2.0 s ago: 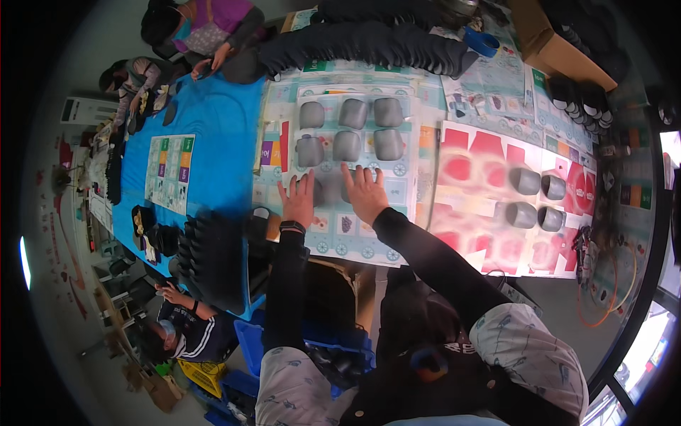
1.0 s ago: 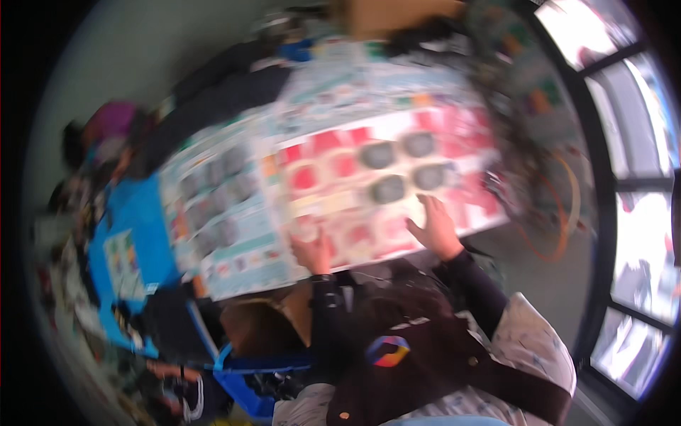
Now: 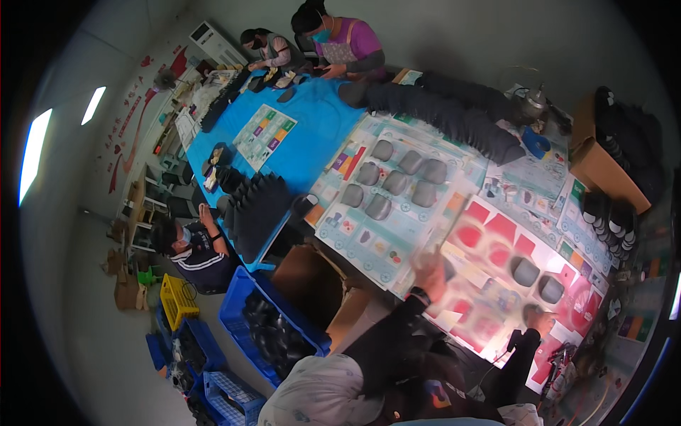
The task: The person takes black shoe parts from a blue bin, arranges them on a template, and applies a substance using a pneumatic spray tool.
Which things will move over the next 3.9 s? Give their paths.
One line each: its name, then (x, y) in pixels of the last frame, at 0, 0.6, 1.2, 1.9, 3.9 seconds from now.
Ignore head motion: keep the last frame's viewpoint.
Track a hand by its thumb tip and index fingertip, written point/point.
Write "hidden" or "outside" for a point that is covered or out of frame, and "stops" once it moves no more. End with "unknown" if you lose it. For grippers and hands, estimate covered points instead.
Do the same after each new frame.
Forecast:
grey coated toe cap: (424, 261) (348, 228) (331, 227) stops
grey coated toe cap: (534, 315) (402, 226) (400, 218) stops
grey coated toe cap: (551, 289) (551, 289) (551, 289) (545, 278) (379, 251)
left hand: (445, 279)/(436, 247) (346, 238)/(358, 210) (324, 241)/(312, 227) (512, 274)/(489, 240) (328, 328)/(329, 334)
right hand: (533, 308)/(559, 312) (404, 231)/(409, 205) (389, 235)/(401, 204) (534, 278)/(566, 282) (323, 326)/(304, 304)

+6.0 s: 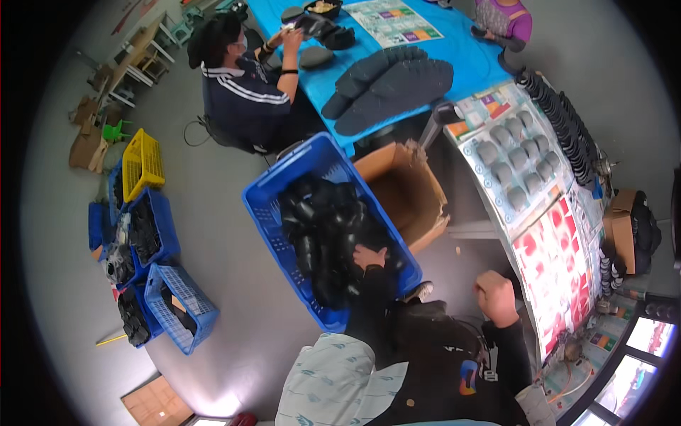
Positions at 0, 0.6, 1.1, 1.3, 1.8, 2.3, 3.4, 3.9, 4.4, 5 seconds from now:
black toe cap: hidden hidden hidden hidden (424, 291) (521, 260) (559, 213) stops
black toe cap: hidden hidden hidden hidden hidden hidden hidden (578, 258) (595, 274) (588, 287)
black toe cap stack: hidden (381, 241) (350, 274) (366, 281) (401, 318) (404, 310) (503, 274) (531, 267) (552, 279) (547, 291)
left hand: (383, 244)/(361, 243) (396, 251)/(373, 238) (344, 265)/(354, 257) (352, 283)/(369, 268) (392, 309)/(416, 291) (399, 300)/(408, 284) (505, 255)/(503, 258) (537, 251)/(532, 257) (559, 253)/(552, 263) (556, 284)/(547, 271)
right hand: (480, 286)/(479, 286) (493, 299)/(489, 300) (475, 287)/(470, 286) (440, 287)/(437, 267) (439, 302)/(435, 287) (535, 266)/(533, 266) (553, 222)/(555, 218) (565, 259)/(565, 252) (580, 271)/(583, 267) (572, 285)/(576, 277)

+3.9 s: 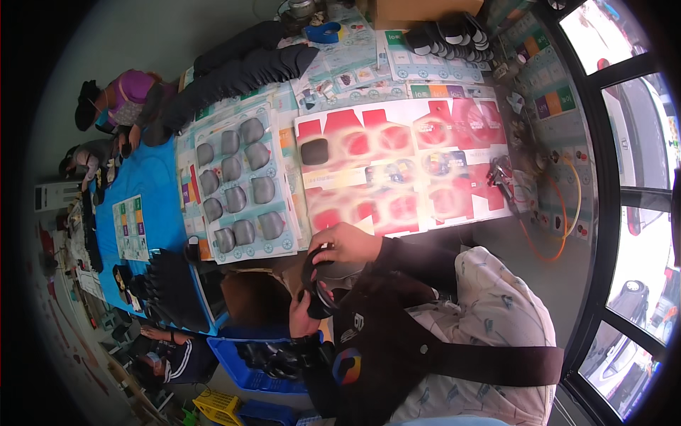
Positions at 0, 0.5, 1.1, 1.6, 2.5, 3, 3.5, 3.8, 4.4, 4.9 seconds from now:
black toe cap: (317, 261) (328, 297) (340, 311) (329, 290) (360, 151) (349, 146) (356, 143) stops
black toe cap: hidden hidden hidden hidden (324, 290) (332, 279) (399, 139) (388, 138) stops
black toe cap: hidden hidden hidden hidden hidden hidden hidden hidden (356, 226) (375, 202)
black toe cap stack: (318, 298) (318, 316) (325, 337) (318, 332) (314, 330) (322, 316) (349, 268) (344, 270) (358, 231) (369, 210)
left hand: (300, 290)/(315, 279) (292, 302)/(319, 282) (322, 327)/(323, 294) (304, 305)/(311, 291) (317, 306)/(327, 313) (325, 292)/(332, 300) (337, 263)/(340, 247) (336, 269)/(337, 256) (330, 230)/(348, 221) (352, 223)/(357, 219)
right hand: (319, 266)/(313, 258) (333, 273)/(325, 274) (350, 286)/(331, 295) (333, 281)/(323, 269) (366, 145)/(372, 148) (353, 162)/(357, 155) (396, 141)/(401, 139) (394, 137)/(403, 134) (368, 229)/(369, 225) (390, 195)/(394, 191)

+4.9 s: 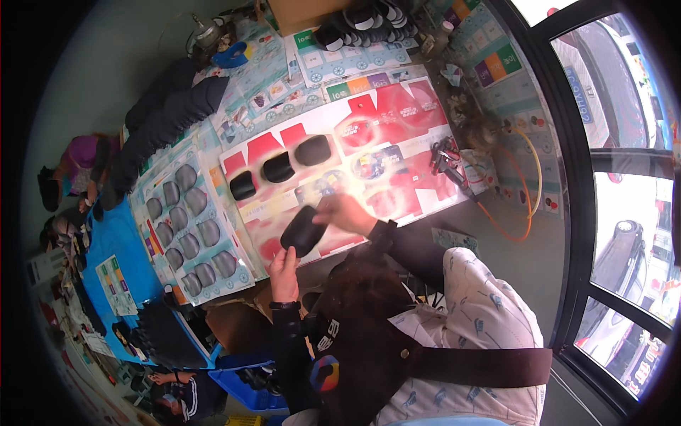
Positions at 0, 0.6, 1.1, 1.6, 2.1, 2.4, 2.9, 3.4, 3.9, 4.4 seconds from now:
black toe cap: (308, 225) (363, 131) stops
black toe cap stack: (295, 241) (267, 245) (255, 223) (260, 216) stops
black toe cap stack: hidden hidden hidden hidden hidden hidden (296, 353) (299, 350) (288, 386) (278, 383)
left hand: (289, 251)/(295, 245) (258, 250)/(264, 255) (255, 218)/(255, 225) (289, 360)/(290, 367) (315, 364)/(329, 365) (313, 353)/(319, 355) (295, 355)/(296, 350) (296, 352)/(298, 347) (285, 386)/(282, 380) (267, 386)/(268, 374)
right hand: (319, 215)/(324, 209) (371, 122)/(381, 119) (419, 165)/(419, 162) (295, 227)/(295, 223) (260, 348)/(260, 345) (260, 364)/(259, 360) (270, 368)/(269, 363) (288, 369)/(288, 364) (283, 403)/(264, 391) (267, 297)/(262, 287)

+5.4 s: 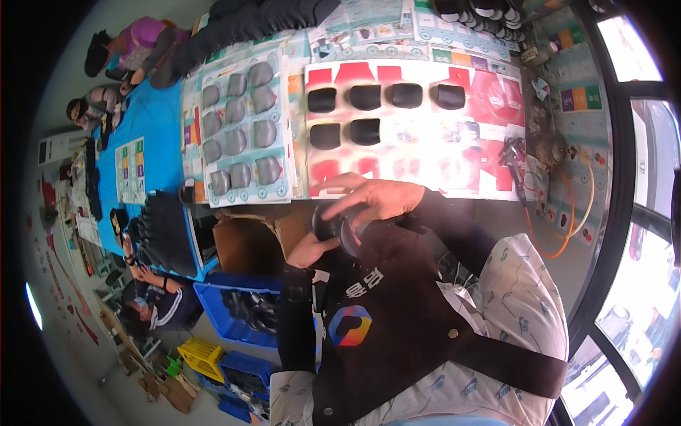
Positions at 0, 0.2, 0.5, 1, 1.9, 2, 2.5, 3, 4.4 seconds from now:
black toe cap: (325, 220) (336, 221) (359, 184) (395, 135) (402, 130) stops
black toe cap: hidden hidden hidden (348, 220) (444, 131) (449, 130) stops
black toe cap stack: (348, 236) (355, 243) (357, 242) (342, 242) (338, 221) (343, 214) (331, 208) (332, 177) (325, 172)
left hand: (342, 237)/(349, 227) (350, 244)/(356, 236) (358, 249)/(364, 241) (344, 225)/(350, 216) (342, 211)/(348, 201) (343, 207)/(353, 197) (329, 214)/(340, 213) (284, 297)/(288, 285) (296, 311)/(296, 314)
right hand: (357, 224)/(331, 211) (365, 229)/(358, 221) (373, 181)/(369, 178) (403, 127)/(410, 130) (451, 131)/(455, 134) (455, 130)/(459, 132) (346, 211)/(349, 207) (338, 179)/(342, 182) (339, 250)/(339, 243)

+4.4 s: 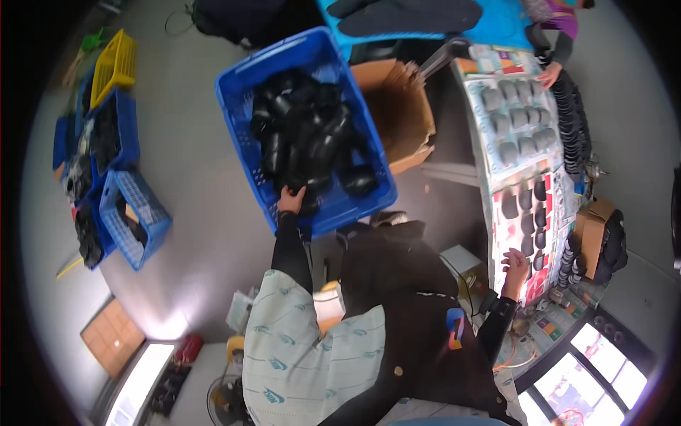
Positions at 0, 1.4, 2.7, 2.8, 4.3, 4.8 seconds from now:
black toe cap: hidden (476, 228) (501, 228) stops
black toe cap stack: (295, 181) (477, 231) (514, 226) (515, 228) (511, 251) (406, 210)
left hand: (303, 187)/(286, 185) (480, 221)/(483, 228) (517, 227)/(513, 224) (518, 230)/(513, 226) (514, 249)/(510, 247) (402, 216)/(407, 203)
right hand: (511, 253)/(510, 249) (501, 252)/(500, 238) (515, 242)/(508, 243) (518, 244)/(510, 243) (507, 285)/(503, 289) (504, 310)/(512, 314)

